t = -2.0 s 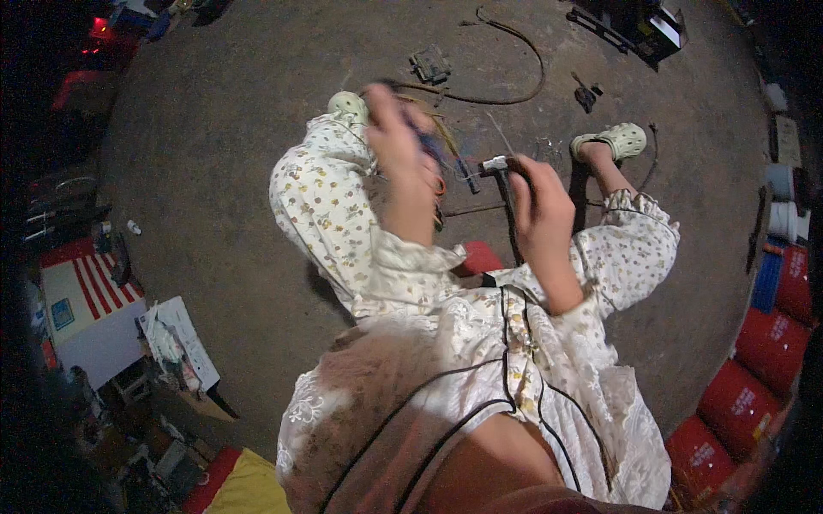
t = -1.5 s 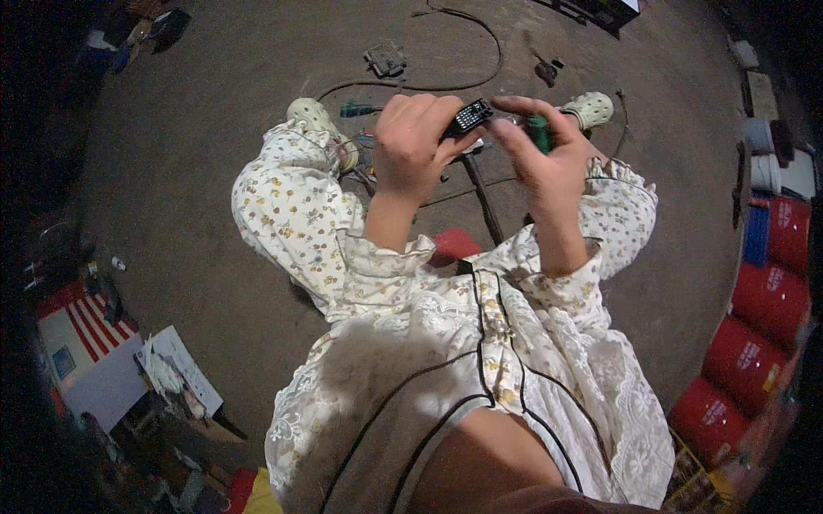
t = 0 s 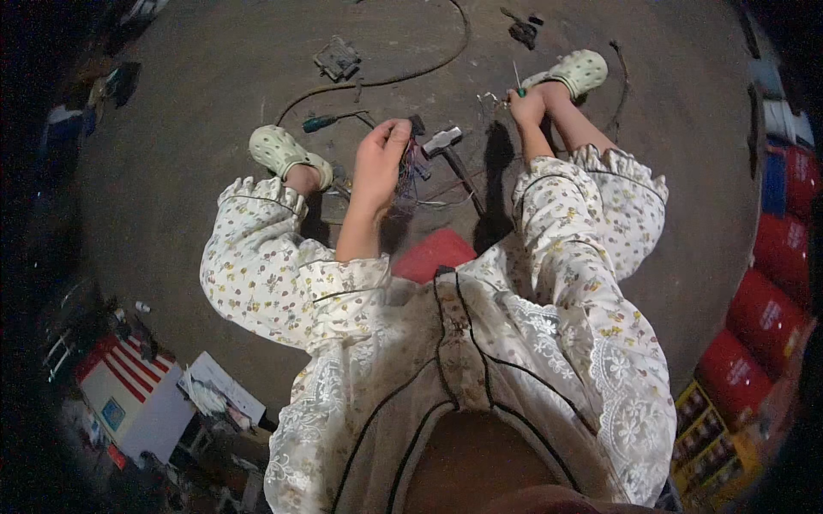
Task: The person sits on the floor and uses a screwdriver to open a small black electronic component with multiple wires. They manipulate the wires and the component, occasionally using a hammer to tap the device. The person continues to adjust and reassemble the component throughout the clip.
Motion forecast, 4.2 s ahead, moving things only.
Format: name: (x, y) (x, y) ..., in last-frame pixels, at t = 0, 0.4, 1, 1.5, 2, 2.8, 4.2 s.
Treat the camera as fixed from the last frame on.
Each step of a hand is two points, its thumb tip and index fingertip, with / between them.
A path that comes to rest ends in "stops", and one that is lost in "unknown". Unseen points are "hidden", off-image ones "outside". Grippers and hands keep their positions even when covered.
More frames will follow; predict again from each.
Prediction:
black connector with multicolored wire bundle: (414, 136) (365, 117) (307, 156) (303, 165) (311, 165) (321, 150) (352, 148)
green-handled screwdriver: (521, 90) (520, 66) (384, 202) (381, 218) (379, 227) (401, 201) (527, 80)
left hand: (402, 122)/(411, 129) (333, 107)/(379, 113) (272, 151)/(331, 148) (265, 161)/(323, 167) (276, 165)/(332, 164) (307, 152)/(338, 151) (331, 133)/(368, 139)
right hand: (508, 91)/(523, 92) (520, 55)/(519, 57) (401, 227)/(387, 199) (399, 238)/(374, 214) (390, 244)/(369, 222) (392, 209)/(388, 182) (512, 82)/(527, 84)

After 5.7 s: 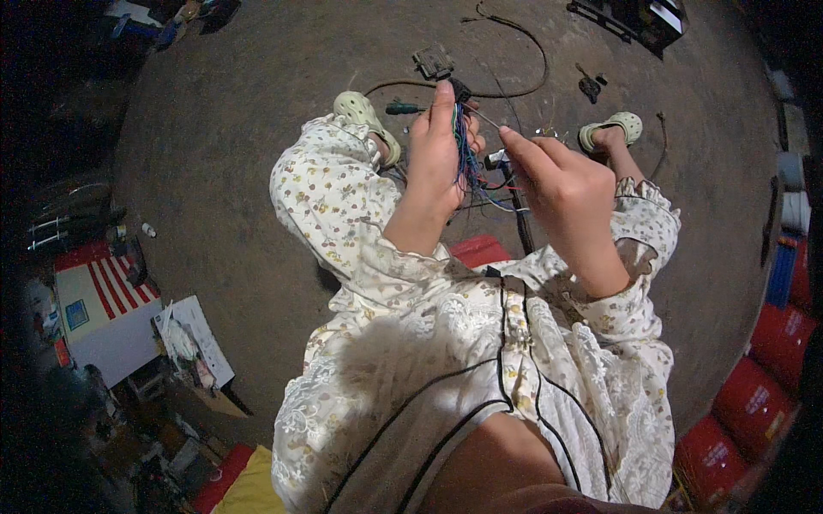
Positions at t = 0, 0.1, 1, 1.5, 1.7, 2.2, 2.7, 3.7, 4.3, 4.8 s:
black connector with multicolored wire bundle: (459, 102) (458, 101) (411, 115) (393, 113) (396, 97) (444, 93) (487, 125) (449, 110) (436, 108) (438, 109)
green-handled screwdriver: (512, 139) (508, 139) (456, 133) (426, 130) (445, 123) (551, 169) (530, 131) (568, 117) (487, 144) (485, 138)
left hand: (441, 83)/(469, 112) (440, 86)/(465, 113) (395, 102)/(413, 121) (371, 102)/(397, 106) (377, 87)/(395, 100) (465, 97)/(444, 85) (478, 141)/(472, 118) (432, 94)/(459, 113) (419, 92)/(441, 124) (420, 93)/(443, 124)
right hand: (525, 165)/(514, 136) (519, 165)/(508, 135) (459, 147)/(448, 117) (427, 135)/(425, 121) (445, 135)/(439, 111) (527, 160)/(531, 156) (507, 114)/(515, 106) (558, 116)/(566, 104) (487, 155)/(485, 133) (497, 156)/(486, 129)

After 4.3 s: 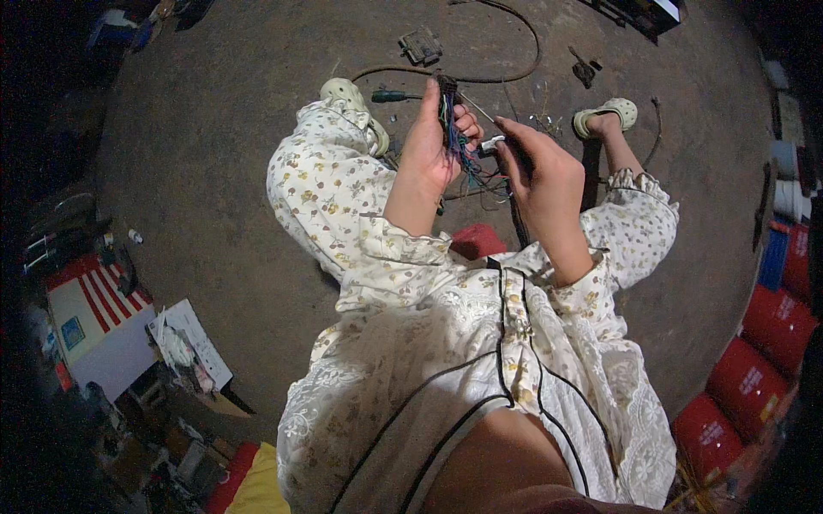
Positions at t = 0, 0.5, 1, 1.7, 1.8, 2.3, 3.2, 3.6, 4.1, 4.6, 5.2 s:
black connector with multicolored wire bundle: (447, 96) (449, 97) (451, 107) (442, 80) (479, 93) (512, 126) (466, 108) (453, 99) (446, 100) (448, 103) (442, 114)
green-handled screwdriver: (508, 137) (505, 131) (488, 136) (551, 191) (563, 176) (544, 133) (601, 106) (535, 133) (500, 140) (493, 137) (481, 139)
left hand: (429, 79)/(454, 113) (430, 80)/(455, 113) (432, 93)/(458, 117) (456, 75)/(448, 81) (497, 93)/(473, 86) (508, 141)/(504, 118) (450, 93)/(476, 114) (433, 84)/(461, 112) (424, 85)/(455, 105) (425, 88)/(456, 106) (424, 101)/(443, 121)
right hand: (507, 149)/(507, 126) (518, 149)/(508, 123) (498, 156)/(487, 132) (537, 190)/(542, 184) (542, 170)/(548, 168) (525, 123)/(537, 116) (591, 103)/(597, 100) (535, 139)/(539, 117) (505, 159)/(496, 126) (506, 154)/(491, 125) (492, 158)/(479, 129)

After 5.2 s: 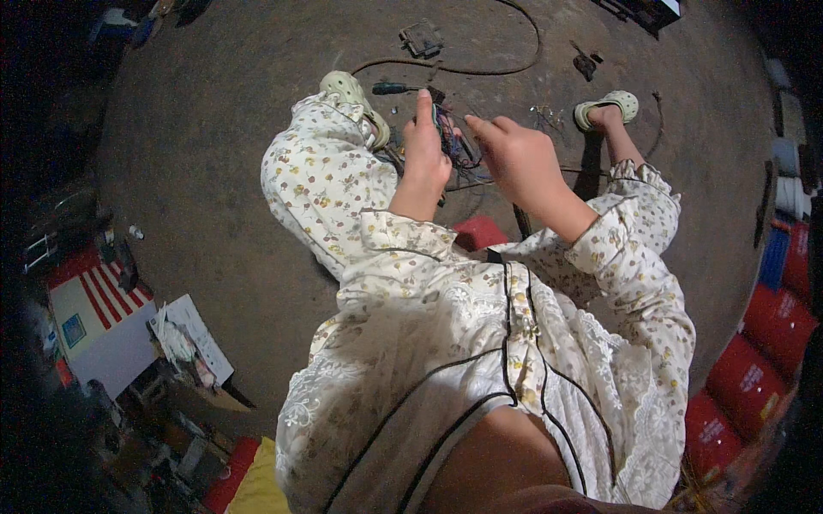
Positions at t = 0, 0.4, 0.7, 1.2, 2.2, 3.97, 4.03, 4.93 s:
black connector with multicolored wire bundle: (437, 105) (427, 105) (450, 87) (432, 73) (485, 106) (453, 108) (451, 109) (429, 108)
green-handled screwdriver: (476, 130) (461, 126) (482, 138) (531, 189) (629, 92) (487, 141) (489, 137) (461, 131)
left hand: (418, 92)/(438, 113) (408, 91)/(430, 105) (434, 80)/(450, 89) (439, 72)/(432, 79) (485, 100)/(476, 106) (435, 95)/(456, 111) (435, 97)/(455, 112) (414, 100)/(435, 110)
right hand: (487, 149)/(474, 120) (475, 145)/(460, 118) (491, 156)/(489, 135) (520, 187)/(531, 178) (615, 81)/(621, 85) (488, 157)/(488, 138) (490, 152)/(489, 134) (473, 144)/(470, 127)

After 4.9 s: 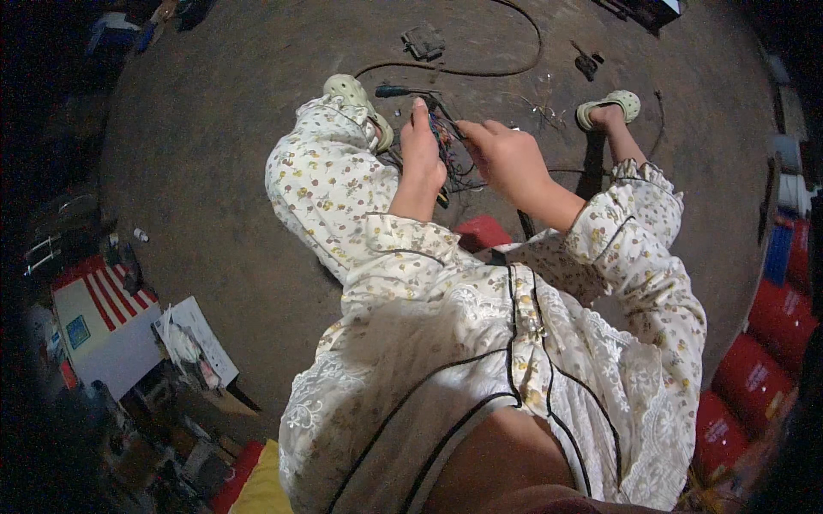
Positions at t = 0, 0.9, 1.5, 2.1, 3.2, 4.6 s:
black connector with multicolored wire bundle: (431, 111) (475, 109) (429, 96) (433, 97) (422, 106) (458, 85)
green-handled screwdriver: (463, 134) (509, 150) (503, 170) (482, 139) (461, 135) (534, 204)
left hand: (416, 103)/(437, 113) (490, 111)/(480, 109) (401, 80)/(432, 101) (411, 82)/(440, 107) (404, 96)/(426, 109) (472, 80)/(464, 84)
right hand: (475, 146)/(472, 129) (508, 161)/(506, 150) (508, 185)/(503, 162) (482, 151)/(475, 124) (461, 141)/(453, 126) (522, 199)/(519, 195)

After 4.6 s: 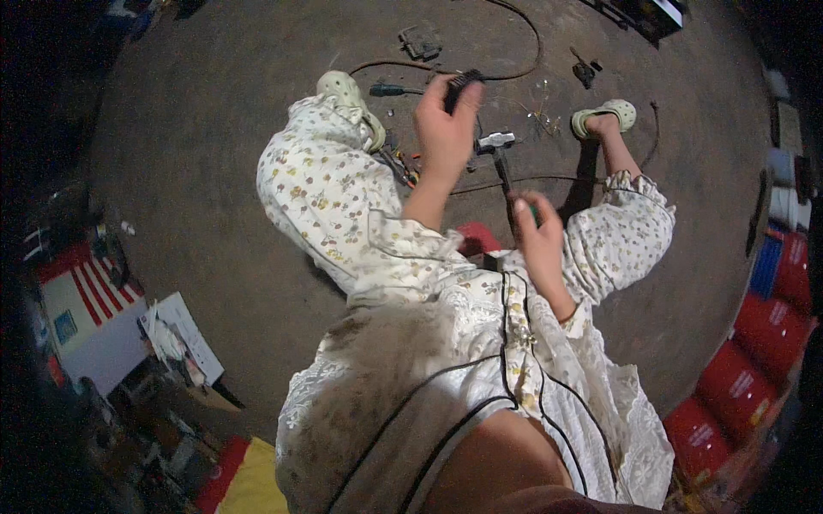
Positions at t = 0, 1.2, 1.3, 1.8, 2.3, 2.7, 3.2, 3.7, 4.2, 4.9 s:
black connector with multicolored wire bundle: (462, 87) (482, 120) (474, 119) (468, 107) (459, 106) (451, 113) (479, 109) (486, 112) (514, 121) (536, 222)
green-handled screwdriver: (530, 209) (600, 101) (602, 100) (536, 140) (510, 150) (490, 148) (503, 160) (514, 169) (585, 191) (593, 224)
left hand: (476, 83)/(467, 86) (479, 112)/(478, 122) (470, 108)/(472, 121) (453, 91)/(478, 110) (443, 88)/(464, 113) (436, 99)/(452, 115) (488, 107)/(483, 113) (476, 107)/(481, 117) (529, 126)/(508, 112) (528, 231)/(528, 216)
right hand: (519, 204)/(515, 201) (584, 94)/(594, 100) (591, 92)/(604, 100) (532, 150)/(533, 128) (509, 159)/(507, 139) (495, 156)/(490, 137) (497, 169)/(491, 151) (506, 176)/(503, 161) (567, 180)/(571, 167) (587, 213)/(590, 211)

